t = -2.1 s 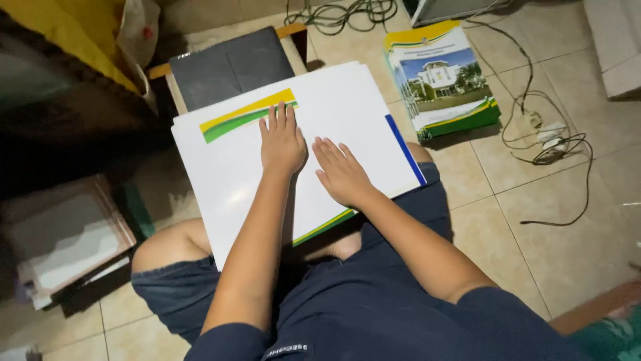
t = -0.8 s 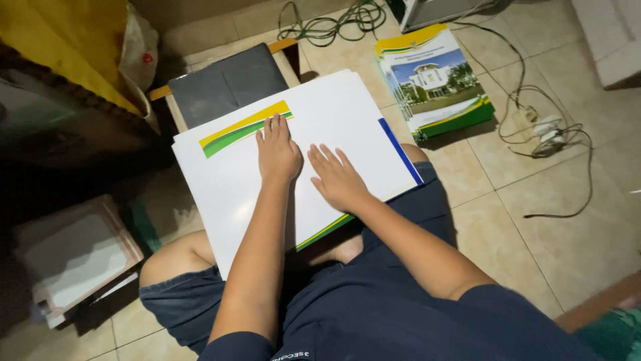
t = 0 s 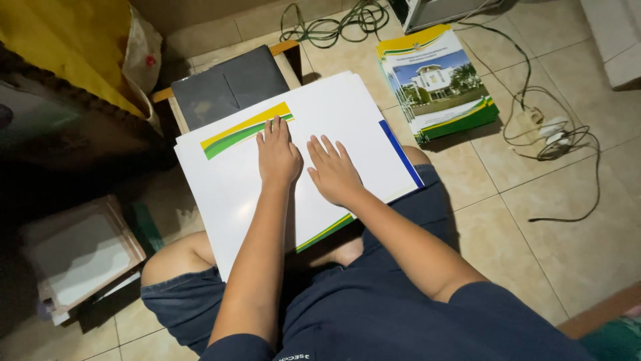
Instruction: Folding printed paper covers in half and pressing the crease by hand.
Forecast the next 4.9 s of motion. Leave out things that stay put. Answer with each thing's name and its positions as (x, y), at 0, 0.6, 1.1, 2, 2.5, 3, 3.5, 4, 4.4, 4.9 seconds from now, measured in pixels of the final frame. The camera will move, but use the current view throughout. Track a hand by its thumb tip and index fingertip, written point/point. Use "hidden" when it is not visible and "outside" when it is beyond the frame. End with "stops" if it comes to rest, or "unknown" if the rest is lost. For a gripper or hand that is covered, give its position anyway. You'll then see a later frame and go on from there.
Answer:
right hand: (309, 167)/(308, 146) (299, 146)/(295, 127) (291, 132)/(285, 114) (288, 126)/(289, 106) (309, 166)/(309, 144) (301, 155)/(302, 133) (290, 132)/(290, 110) (316, 182)/(312, 160) (288, 128)/(282, 107) (309, 169)/(311, 146)

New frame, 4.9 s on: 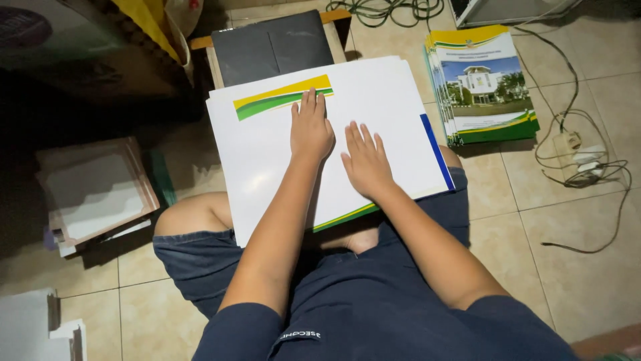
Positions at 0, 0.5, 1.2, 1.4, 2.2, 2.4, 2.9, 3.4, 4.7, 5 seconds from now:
left hand: (323, 118)/(321, 95) (323, 118)/(321, 95) (323, 118)/(322, 95) (322, 117)/(321, 94) (330, 111)/(318, 91) (342, 114)/(327, 93) (336, 119)/(334, 98) (327, 116)/(321, 95) stops
right hand: (343, 153)/(347, 130) (346, 126)/(340, 109) (348, 110)/(336, 93) (366, 160)/(352, 138) (364, 148)/(348, 127) (369, 161)/(354, 140) (366, 156)/(354, 136) (352, 128)/(336, 108) (347, 151)/(347, 128) (341, 137)/(342, 115)

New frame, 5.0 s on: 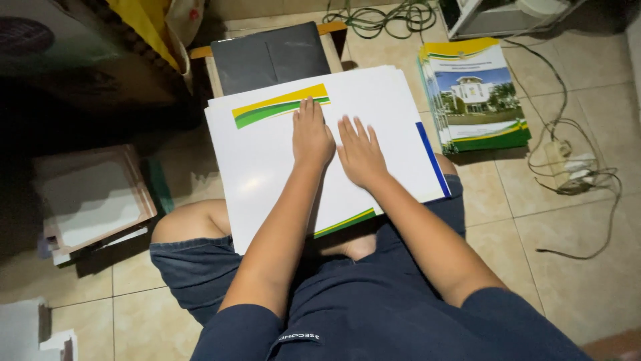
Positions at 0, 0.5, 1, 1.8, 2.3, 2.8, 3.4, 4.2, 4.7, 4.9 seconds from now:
printed paper cover with yellow and green bands: (301, 170) (306, 165) (309, 167) (309, 168) (311, 168) (331, 140) (350, 142) (498, 77) (478, 89) (481, 91)
left hand: (322, 124)/(317, 104) (328, 116)/(317, 93) (337, 118)/(331, 100) (338, 138)/(332, 115) (334, 135)/(330, 111) (340, 145)/(351, 123) (356, 169)/(341, 171) (341, 146)/(344, 136) (338, 149)/(340, 141) (340, 148)/(342, 141)
right hand: (339, 146)/(340, 124) (344, 145)/(343, 123) (350, 136)/(346, 115) (345, 136)/(341, 116) (356, 203)/(361, 182) (372, 169)/(370, 162) (399, 193)/(405, 184) (486, 133)/(497, 126) (473, 131)/(478, 135) (462, 133)/(477, 131)

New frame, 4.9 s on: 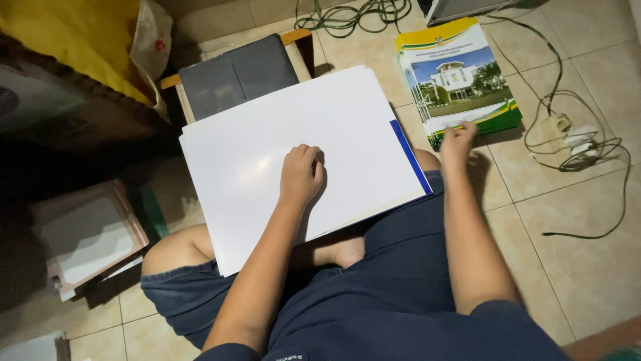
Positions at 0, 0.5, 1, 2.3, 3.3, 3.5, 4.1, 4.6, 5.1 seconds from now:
printed paper cover with yellow and green bands: (304, 166) (300, 171) (289, 179) (268, 183) (274, 188) stops
left hand: (317, 163)/(318, 155) (308, 155)/(316, 149) (309, 155)/(317, 151) (236, 191)/(212, 180) (297, 139)/(291, 118) (295, 138)/(287, 118) (288, 140)/(283, 118) stops
right hand: (445, 127)/(461, 123) (393, 170)/(410, 161) (395, 167)/(390, 154) (309, 193)/(307, 167) (299, 177)/(303, 150) (310, 191)/(310, 164) (306, 173)/(307, 149) (292, 141)/(291, 119) (304, 175)/(302, 151)

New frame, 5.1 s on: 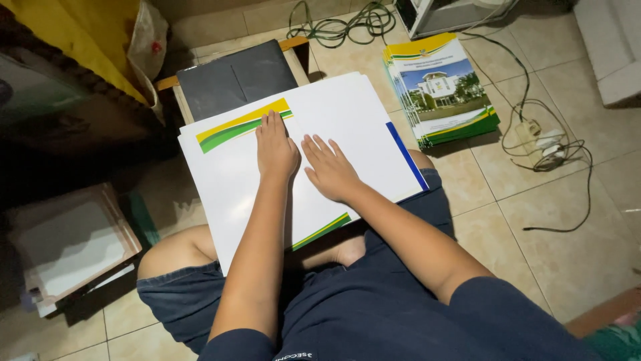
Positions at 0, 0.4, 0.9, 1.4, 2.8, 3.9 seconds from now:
right hand: (305, 168)/(302, 145) (286, 127)/(285, 106) (305, 162)/(308, 139) (296, 145)/(293, 124) (281, 120)/(279, 99) (304, 159)/(305, 136)

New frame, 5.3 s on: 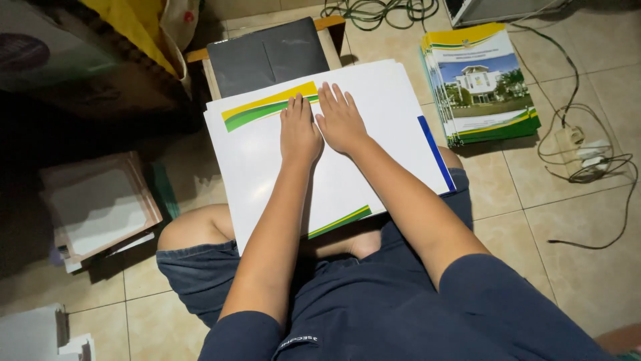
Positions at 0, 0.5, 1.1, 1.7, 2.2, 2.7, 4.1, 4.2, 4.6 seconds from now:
printed paper cover with yellow and green bands: (296, 168) (291, 167) (293, 165) (295, 166) (297, 163) (296, 162) (370, 136) (381, 116) (510, 64)
left hand: (310, 120)/(306, 101) (325, 107)/(315, 85) (334, 140)/(325, 117) (338, 141)/(331, 118) (333, 104)/(321, 82) (319, 152)/(315, 125) (345, 167)/(342, 167) (357, 154)/(350, 158) (329, 152)/(331, 142)
right hand: (316, 115)/(320, 92) (338, 168)/(339, 144) (338, 169)/(340, 143) (338, 171)/(341, 145) (339, 169)/(343, 142) (332, 151)/(338, 140) (426, 185)/(423, 179) (433, 178)/(431, 173) (501, 125)/(509, 118)

